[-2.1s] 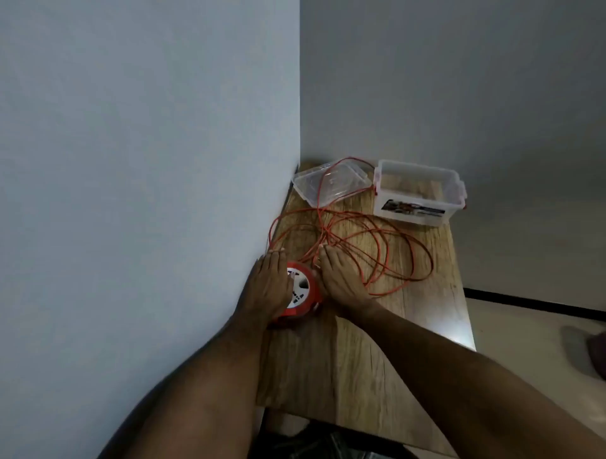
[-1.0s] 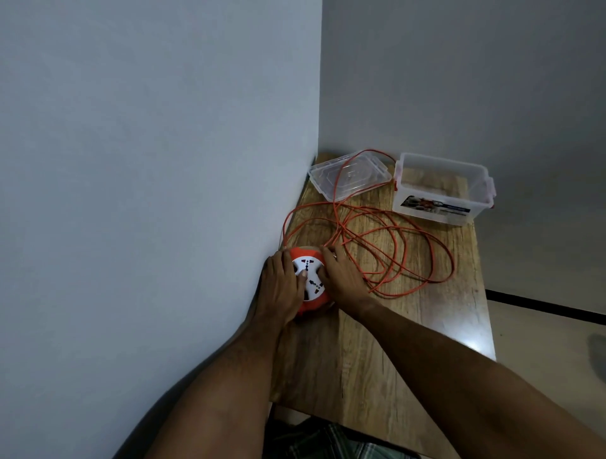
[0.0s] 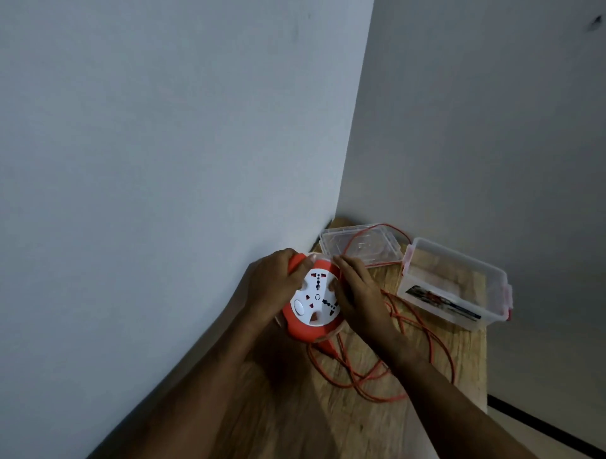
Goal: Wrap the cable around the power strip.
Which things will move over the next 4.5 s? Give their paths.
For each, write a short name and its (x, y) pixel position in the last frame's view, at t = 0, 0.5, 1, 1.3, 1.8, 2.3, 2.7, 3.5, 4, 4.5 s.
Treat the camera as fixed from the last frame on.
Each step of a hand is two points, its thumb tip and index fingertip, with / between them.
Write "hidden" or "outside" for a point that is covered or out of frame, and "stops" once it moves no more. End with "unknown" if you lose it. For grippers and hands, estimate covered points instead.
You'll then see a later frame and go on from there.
round red and white extension cord reel: (314, 297) (315, 280) (309, 277) (306, 279) (303, 284) (296, 285) (302, 281) (304, 285) (297, 282) (314, 279)
left hand: (311, 255)/(298, 266) (309, 237)/(299, 249) (291, 233)/(286, 247) (290, 232)/(283, 247) (279, 234)/(277, 253) (279, 233)/(276, 249) (279, 227)/(275, 242) (283, 227)/(280, 244) (279, 225)/(276, 243) (297, 221)/(291, 240)
right hand: (335, 280)/(337, 254) (317, 299)/(305, 266) (304, 267)/(320, 261) (315, 309)/(298, 267) (305, 267)/(314, 265) (313, 314)/(285, 274) (289, 275)/(307, 267) (285, 295)/(304, 259) (327, 319)/(286, 284) (310, 302)/(313, 257)

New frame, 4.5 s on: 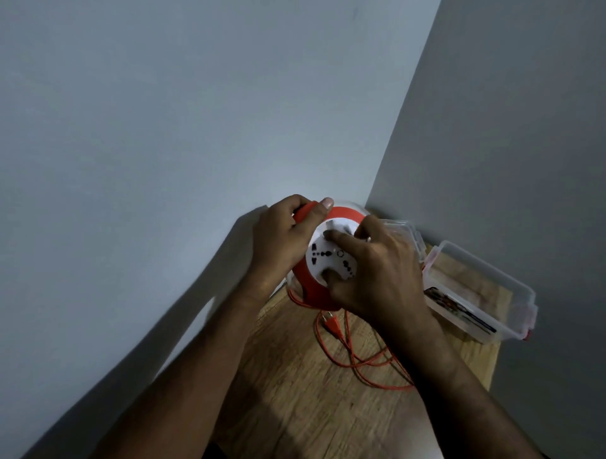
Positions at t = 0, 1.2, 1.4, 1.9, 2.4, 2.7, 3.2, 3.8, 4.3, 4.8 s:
left hand: (325, 197)/(317, 215) (321, 196)/(314, 214) (316, 195)/(310, 215) (331, 191)/(319, 211) (324, 188)/(315, 209) (330, 198)/(319, 218) (315, 187)/(313, 207) (327, 200)/(317, 218) (319, 195)/(311, 213) (328, 202)/(316, 220)
right hand: (324, 275)/(334, 234) (318, 259)/(348, 247) (328, 293)/(314, 245) (317, 275)/(336, 232) (337, 290)/(318, 243) (326, 297)/(319, 249) (317, 270)/(332, 241) (325, 300)/(316, 251) (325, 274)/(329, 237) (319, 292)/(328, 242)

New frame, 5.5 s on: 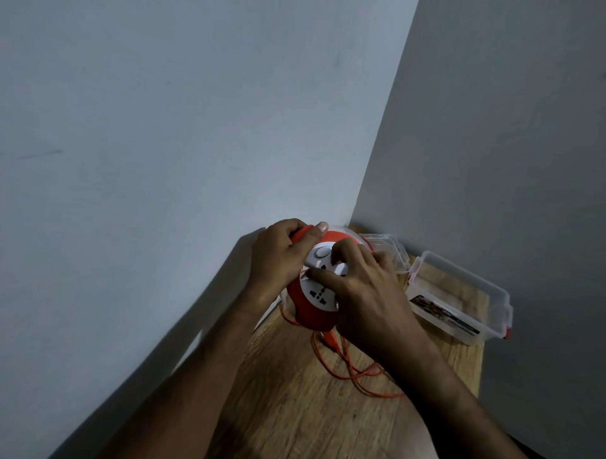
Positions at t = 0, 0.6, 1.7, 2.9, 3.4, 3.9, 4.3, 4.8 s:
right hand: (329, 317)/(318, 269) (325, 292)/(329, 260) (332, 317)/(318, 263) (325, 310)/(320, 263) (329, 283)/(336, 254) (316, 288)/(335, 254) (322, 295)/(331, 254) (325, 313)/(327, 266)

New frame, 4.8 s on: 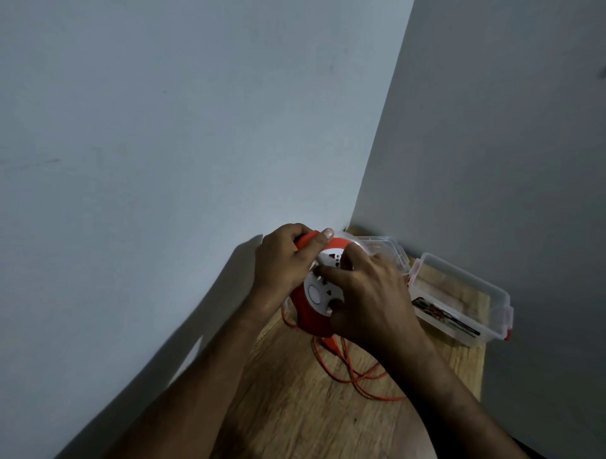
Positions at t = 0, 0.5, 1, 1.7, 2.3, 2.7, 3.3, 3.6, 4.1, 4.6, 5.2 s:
right hand: (324, 317)/(325, 269) (327, 300)/(325, 259) (322, 308)/(327, 261) (331, 322)/(315, 270) (318, 268)/(341, 257) (330, 323)/(319, 267) (316, 276)/(343, 259) (334, 324)/(318, 272) (312, 281)/(337, 252) (334, 323)/(317, 270) (319, 275)/(343, 257)

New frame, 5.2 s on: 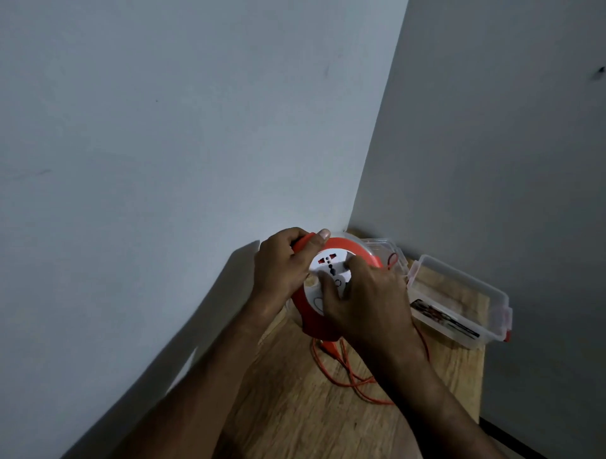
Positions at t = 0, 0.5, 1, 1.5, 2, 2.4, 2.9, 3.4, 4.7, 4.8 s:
round red and white extension cord reel: (332, 284) (326, 288) (326, 282) (326, 288) (324, 281) (323, 286) (327, 285) (324, 287) stops
right hand: (316, 279)/(340, 261) (319, 324)/(319, 279) (325, 280)/(340, 258) (317, 316)/(320, 276) (320, 291)/(333, 264) (325, 325)/(316, 277) (316, 288)/(335, 264) (323, 327)/(316, 277) (328, 316)/(311, 281) (325, 317)/(317, 274)

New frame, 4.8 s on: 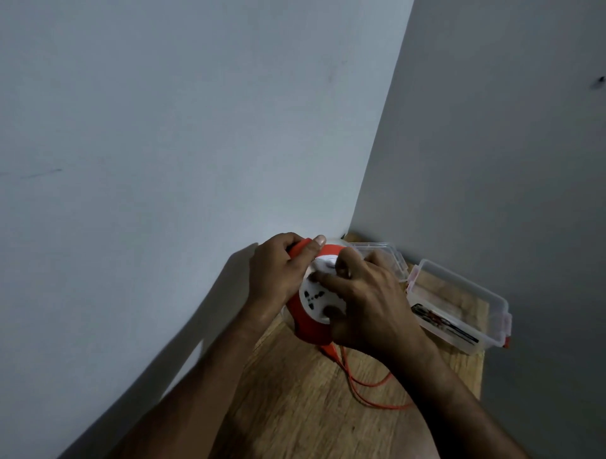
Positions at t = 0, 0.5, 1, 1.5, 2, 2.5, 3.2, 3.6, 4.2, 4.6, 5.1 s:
right hand: (325, 319)/(318, 276) (320, 318)/(311, 274) (315, 309)/(320, 271) (318, 324)/(312, 275) (317, 320)/(320, 276) (320, 311)/(317, 270) (306, 290)/(329, 255) (330, 334)/(311, 288) (308, 291)/(330, 259) (337, 335)/(310, 288) (313, 305)/(324, 269)

